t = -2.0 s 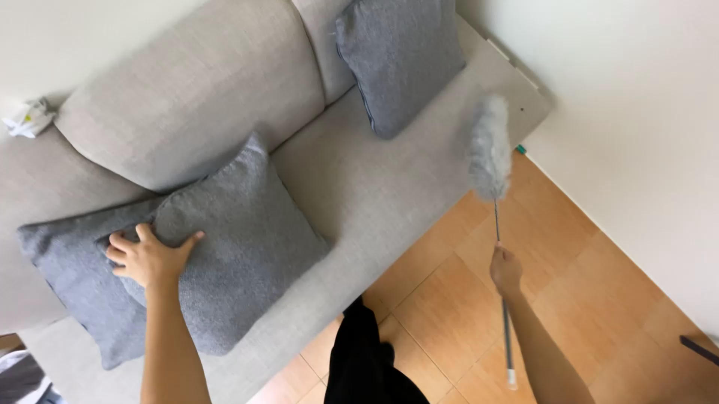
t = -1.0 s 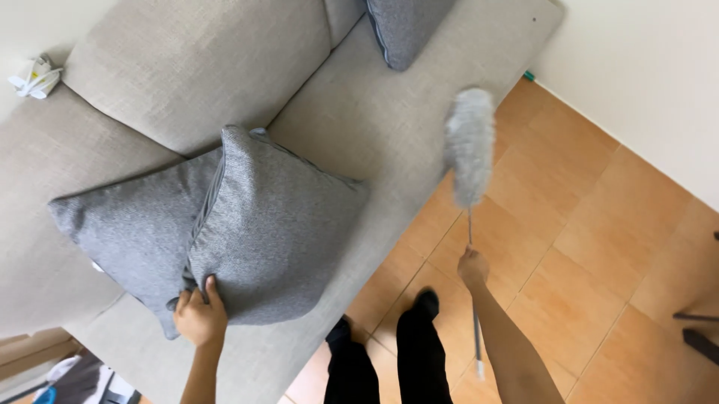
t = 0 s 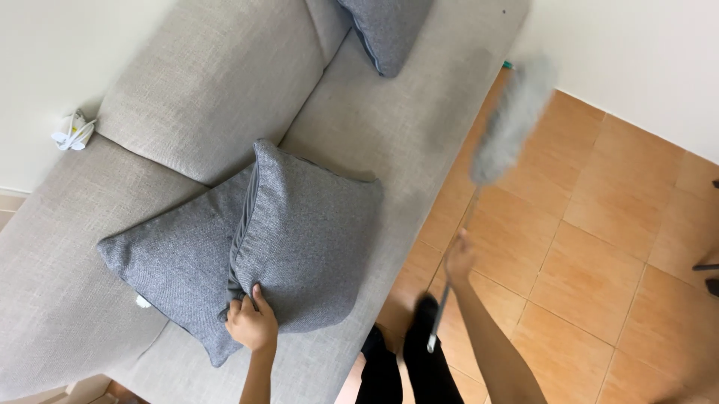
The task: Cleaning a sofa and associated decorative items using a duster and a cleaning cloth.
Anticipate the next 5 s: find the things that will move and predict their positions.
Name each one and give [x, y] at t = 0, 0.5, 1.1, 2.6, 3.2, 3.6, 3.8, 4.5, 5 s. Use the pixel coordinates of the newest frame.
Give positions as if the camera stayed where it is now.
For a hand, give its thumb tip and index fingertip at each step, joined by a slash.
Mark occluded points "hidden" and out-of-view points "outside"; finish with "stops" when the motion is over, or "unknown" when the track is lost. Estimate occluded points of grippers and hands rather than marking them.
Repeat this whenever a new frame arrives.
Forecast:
grey fluffy duster: [509, 129] [310, 85] [397, 162] [424, 160] [420, 162] [416, 160] [419, 161] [450, 162] [471, 188]
grey cushion: [303, 239] [303, 249] [336, 219] [341, 149] [311, 92] stops
left hand: [256, 287]/[256, 306] [263, 305]/[261, 318] [320, 241]/[318, 263] [308, 163]/[297, 165] [282, 189]/[276, 180] [344, 216]/[342, 210] [385, 232]/[385, 225] [420, 244]/[422, 247] [437, 276]/[434, 275]
right hand: [459, 231]/[451, 240] [368, 184]/[371, 194] [447, 240]/[449, 250] [448, 248]/[446, 267] [435, 248]/[433, 268] [418, 247]/[412, 264] [414, 247]/[407, 265] [427, 254]/[408, 254] [441, 280]/[424, 278]

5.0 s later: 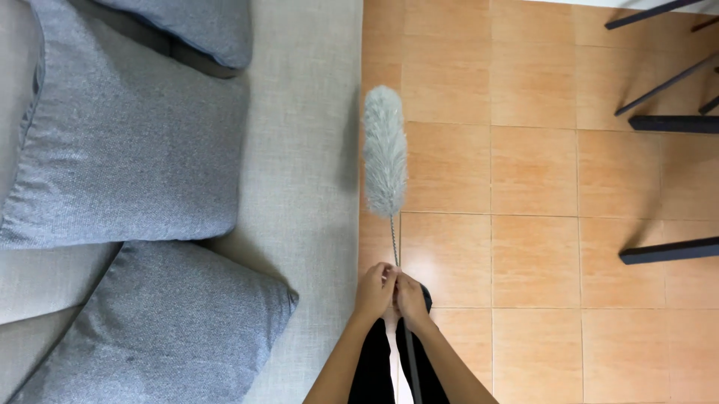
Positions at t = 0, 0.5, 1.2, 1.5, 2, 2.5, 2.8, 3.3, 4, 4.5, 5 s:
grey fluffy duster: [384, 160] [418, 208] [342, 305] [335, 301] [296, 362] [357, 288] [366, 127] [421, 187] [302, 153] [431, 101] [262, 179]
grey cushion: [157, 334] [157, 334] [157, 334] [157, 334] [150, 345] outside [306, 349] [331, 283] [269, 204] outside outside
left hand: [395, 270]/[392, 268] [383, 309]/[380, 301] outside outside outside outside [297, 355]/[263, 339] [310, 299]/[277, 294] [294, 264]/[267, 257] [308, 294]/[301, 280] [269, 362]/[266, 347]
right hand: [401, 270]/[384, 277] [434, 320]/[426, 336] outside outside outside outside [399, 309]/[395, 308] [427, 244]/[426, 241] [385, 268]/[385, 270] [387, 255]/[383, 275] [354, 342]/[358, 348]

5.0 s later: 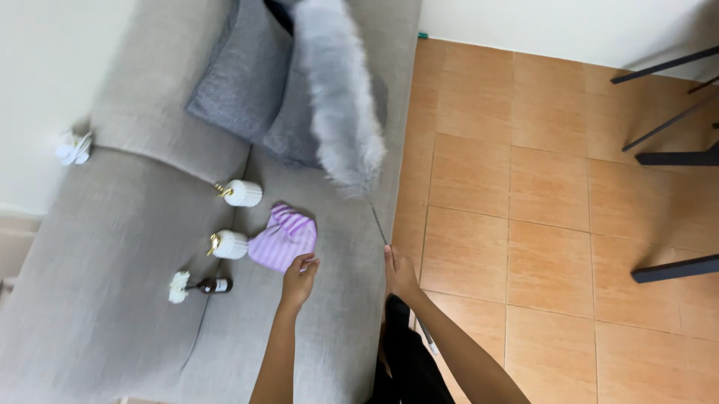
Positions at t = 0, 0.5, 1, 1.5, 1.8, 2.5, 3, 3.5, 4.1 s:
grey fluffy duster: [343, 112] [333, 183] [339, 277] [349, 251] [366, 241] [331, 245] [314, 244] [338, 229] [280, 267]
purple striped cloth: [283, 238] [283, 238] [283, 238] [283, 238] [283, 238] [314, 309] [275, 304] [218, 373] [152, 383]
left hand: [316, 261]/[313, 255] [298, 302]/[298, 294] [337, 340]/[331, 331] [308, 331]/[305, 316] [311, 278]/[300, 240] [323, 325]/[316, 322] [295, 309]/[289, 309] [251, 369]/[243, 367] [193, 390]/[181, 379]
right hand: [386, 246]/[387, 259] [407, 294]/[411, 304] [400, 359]/[408, 375] [382, 359]/[384, 364] [389, 350]/[389, 360] [385, 338]/[388, 342] [387, 351]/[389, 355] [354, 317]/[357, 327] [233, 318]/[236, 291]

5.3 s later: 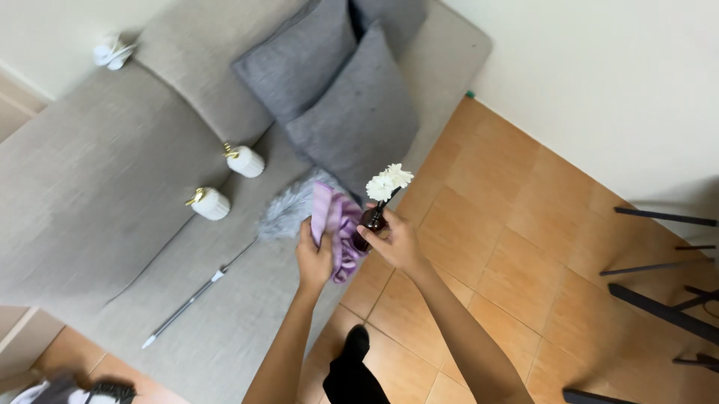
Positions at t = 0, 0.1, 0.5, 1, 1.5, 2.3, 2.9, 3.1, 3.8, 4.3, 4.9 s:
purple striped cloth: [338, 230] [391, 239] [488, 205] [469, 85] [484, 71] [575, 49] [657, 19] [623, 36] outside outside outside
brown bottle with white flowers: [374, 219] [394, 219] [431, 185] [418, 141] [416, 137] [498, 125] [480, 115] [472, 115] [463, 113] [451, 110] [370, 127]
left hand: [329, 228]/[324, 220] [353, 219]/[352, 217] [384, 180]/[398, 180] [387, 131]/[399, 131] [401, 135]/[414, 102] [458, 108]/[452, 114] [452, 113]/[470, 107] [445, 126]/[459, 119] [497, 127]/[485, 104] [477, 113]/[474, 101] [408, 129]/[390, 117]
right hand: [361, 228]/[369, 205] [382, 230]/[390, 206] [426, 196]/[433, 171] [411, 141]/[417, 128] [414, 141]/[419, 119] [506, 118]/[508, 105] [488, 115]/[496, 84] [477, 121]/[489, 82] [478, 110]/[487, 88] [469, 110]/[476, 95] [403, 132]/[414, 100]

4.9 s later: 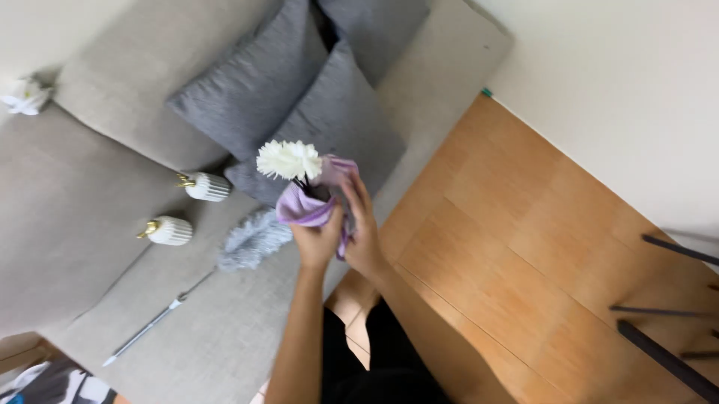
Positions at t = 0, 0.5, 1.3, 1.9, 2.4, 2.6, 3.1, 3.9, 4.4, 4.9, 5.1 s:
purple striped cloth: [315, 205] [303, 189] [318, 178] [336, 229] [332, 229] [330, 221] [342, 212] [233, 260] [231, 286] [217, 270] [209, 255]
brown bottle with white flowers: [310, 191] [291, 147] [328, 135] [311, 242] [333, 255] [336, 248] [369, 237] [162, 207] [178, 182] [184, 191] [186, 193]
left hand: [349, 207]/[327, 190] [331, 185]/[323, 177] [329, 201]/[335, 195] [352, 189]/[340, 187] [371, 221]/[365, 215] [365, 219]/[357, 204] [381, 219]/[372, 193] [239, 249]/[237, 247] [237, 278]/[238, 285] [224, 258]/[227, 261] [215, 243]/[216, 246]
right hand: [336, 218]/[345, 187] [322, 195]/[326, 168] [339, 179]/[354, 139] [327, 238]/[331, 200] [354, 223]/[361, 203] [369, 233]/[371, 204] [346, 222]/[364, 184] [221, 229]/[228, 200] [208, 205]/[211, 182] [217, 208]/[212, 187] [220, 211]/[217, 186]

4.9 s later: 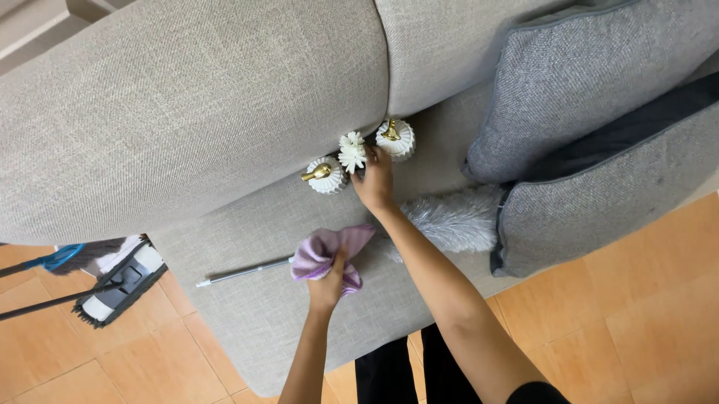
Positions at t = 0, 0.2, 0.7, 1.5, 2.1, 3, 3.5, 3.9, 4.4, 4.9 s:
purple striped cloth: [328, 256] [329, 237] [338, 233] [360, 230] outside outside outside outside outside outside
brown bottle with white flowers: [357, 160] [355, 160] [350, 223] stops
white jar lid with gold deer: [393, 135] [393, 135] [393, 135] [397, 233] outside outside outside outside outside outside
left hand: [344, 249]/[341, 248] [344, 228]/[340, 227] [349, 224]/[344, 222] [352, 228]/[385, 226] outside outside outside outside outside outside
right hand: [352, 171]/[363, 145] [353, 175]/[367, 145] [386, 158]/[397, 139] [400, 252]/[414, 234] outside outside outside outside outside outside

